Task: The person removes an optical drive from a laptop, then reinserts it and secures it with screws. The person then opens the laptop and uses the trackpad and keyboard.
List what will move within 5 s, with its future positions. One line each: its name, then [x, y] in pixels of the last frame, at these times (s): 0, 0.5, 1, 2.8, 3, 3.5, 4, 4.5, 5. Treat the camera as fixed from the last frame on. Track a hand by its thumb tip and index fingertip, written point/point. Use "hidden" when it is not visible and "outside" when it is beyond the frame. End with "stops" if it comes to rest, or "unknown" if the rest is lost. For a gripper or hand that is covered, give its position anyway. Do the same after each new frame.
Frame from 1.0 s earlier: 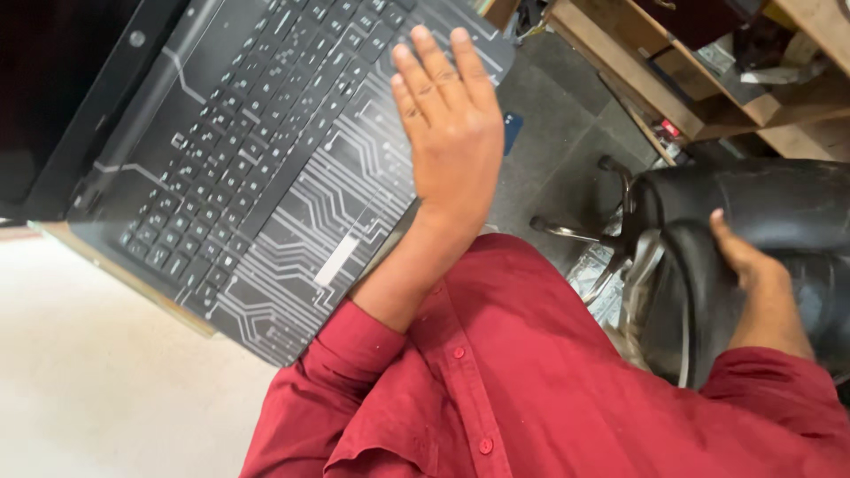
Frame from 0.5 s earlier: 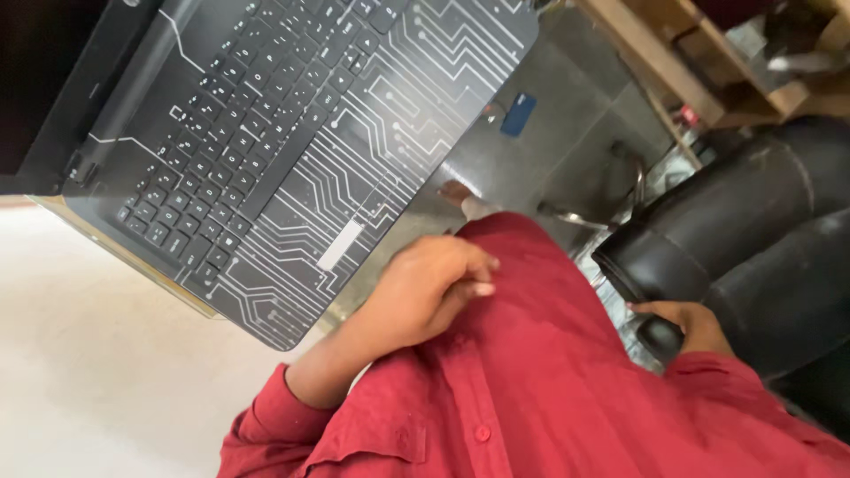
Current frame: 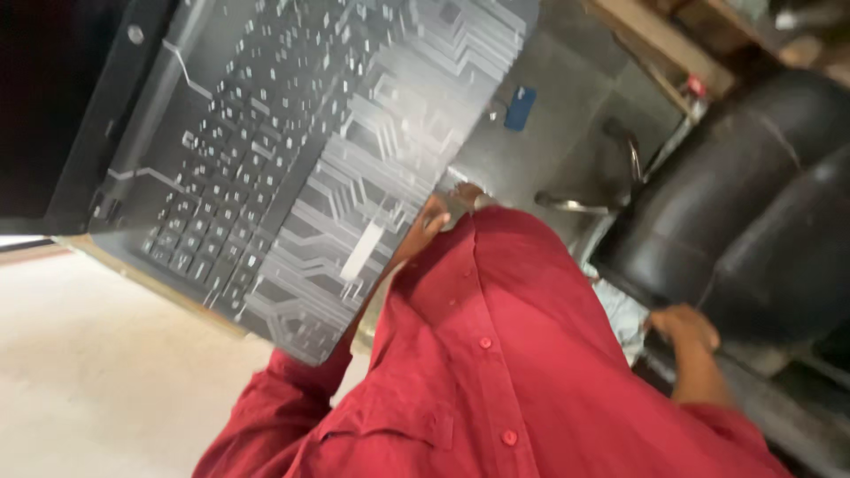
black leather office chair: [741, 219] [658, 282] [628, 247] [453, 307] [524, 237] [511, 219] stops
left hand: [462, 219]/[456, 213] [444, 257]/[443, 249] [372, 332]/[364, 323] [461, 332]/[406, 354] [490, 355]/[437, 381] [527, 311]/[490, 319] [274, 406]/[236, 362] [254, 331]/[217, 274] [307, 309]/[279, 263]
right hand: [626, 328]/[657, 326] [557, 389]/[585, 379] [625, 213]/[656, 163] [576, 98]/[596, 33] [608, 135]/[622, 75] [541, 241]/[509, 223] [535, 86]/[521, 64] outside [443, 151]/[413, 112]

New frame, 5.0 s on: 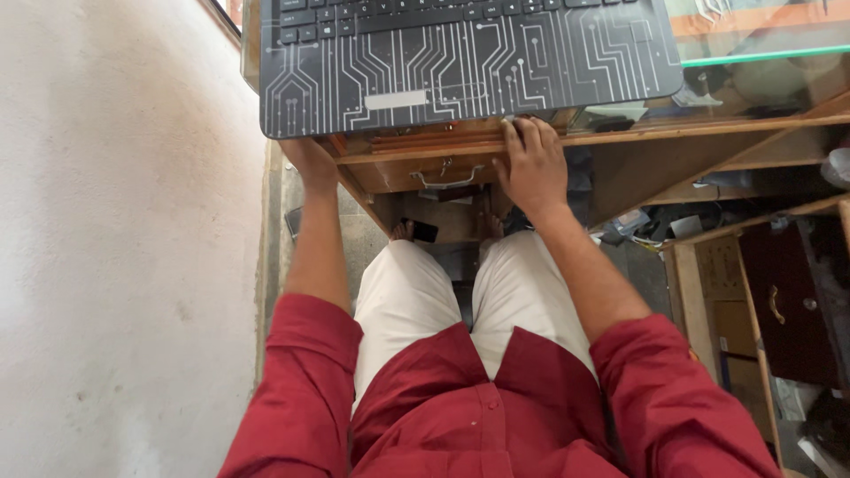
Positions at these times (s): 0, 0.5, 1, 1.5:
left hand: [256, 42]/[284, 18] [345, 75]/[305, 44] [329, 55]/[288, 26] [320, 58]/[299, 41]
right hand: [471, 131]/[481, 70] [459, 131]/[491, 94] [465, 129]/[501, 76] [472, 99]/[498, 77]

